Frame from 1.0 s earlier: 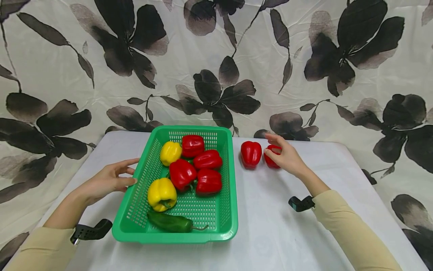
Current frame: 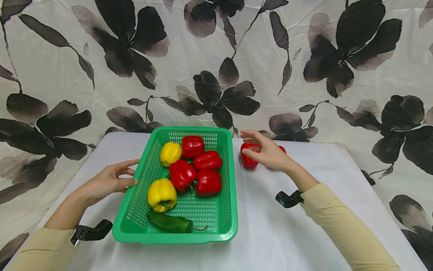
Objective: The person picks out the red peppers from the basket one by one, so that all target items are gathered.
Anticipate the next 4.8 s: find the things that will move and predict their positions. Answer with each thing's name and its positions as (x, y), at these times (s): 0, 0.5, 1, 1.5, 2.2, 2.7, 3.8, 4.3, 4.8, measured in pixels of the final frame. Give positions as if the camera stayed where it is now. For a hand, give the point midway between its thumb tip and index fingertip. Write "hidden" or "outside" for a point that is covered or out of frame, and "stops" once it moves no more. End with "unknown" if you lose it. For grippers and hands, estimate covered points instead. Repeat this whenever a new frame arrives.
right hand: (233, 142) (215, 146) (202, 152) (192, 163) (191, 172) (191, 176) (192, 184) stops

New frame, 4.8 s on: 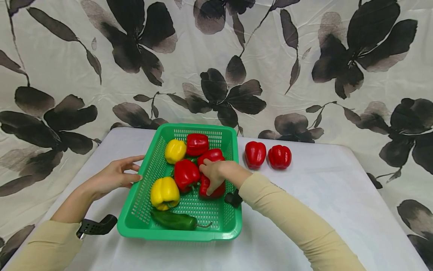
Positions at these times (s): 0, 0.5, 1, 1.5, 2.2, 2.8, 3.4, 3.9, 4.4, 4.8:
red bell pepper: (212, 186) (212, 186) (213, 185) (215, 180) (217, 175) (216, 174) (220, 172) (233, 166) (248, 161) (253, 165)
right hand: (196, 182) (196, 183) (199, 180) (200, 176) (201, 172) (201, 171) (207, 166) (221, 160) (237, 154) (244, 158)

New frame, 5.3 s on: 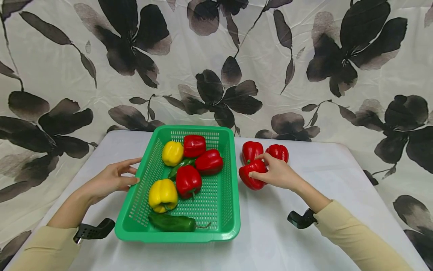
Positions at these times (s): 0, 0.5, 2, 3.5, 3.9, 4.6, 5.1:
right hand: (244, 167) (246, 172) (244, 172) (247, 175) (248, 175) (248, 175) (250, 170)

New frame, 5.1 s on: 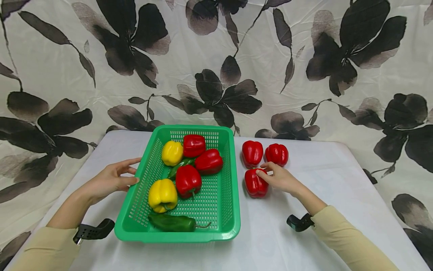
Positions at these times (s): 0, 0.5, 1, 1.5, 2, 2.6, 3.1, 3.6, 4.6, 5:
right hand: (250, 170) (251, 162) (245, 156) (233, 148) (219, 145) (200, 148) (190, 153) (184, 157) (175, 169) (174, 169)

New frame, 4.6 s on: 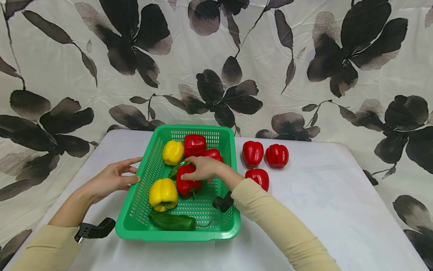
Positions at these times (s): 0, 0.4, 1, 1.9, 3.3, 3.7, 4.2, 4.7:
red bell pepper: (189, 181) (189, 181) (190, 181) (192, 176) (203, 160) (213, 158) (236, 151) (252, 153)
right hand: (176, 168) (175, 168) (173, 171) (176, 168) (192, 151) (207, 153) (230, 146) (244, 152)

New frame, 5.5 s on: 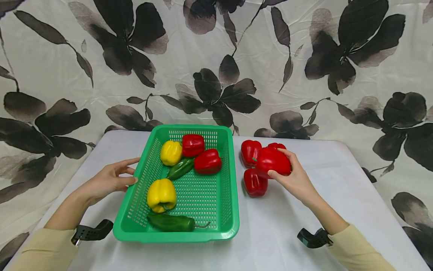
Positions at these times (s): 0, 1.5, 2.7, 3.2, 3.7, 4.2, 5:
red bell pepper: (273, 163) (287, 176) hidden (282, 181) stops
right hand: (264, 160) (281, 172) unknown

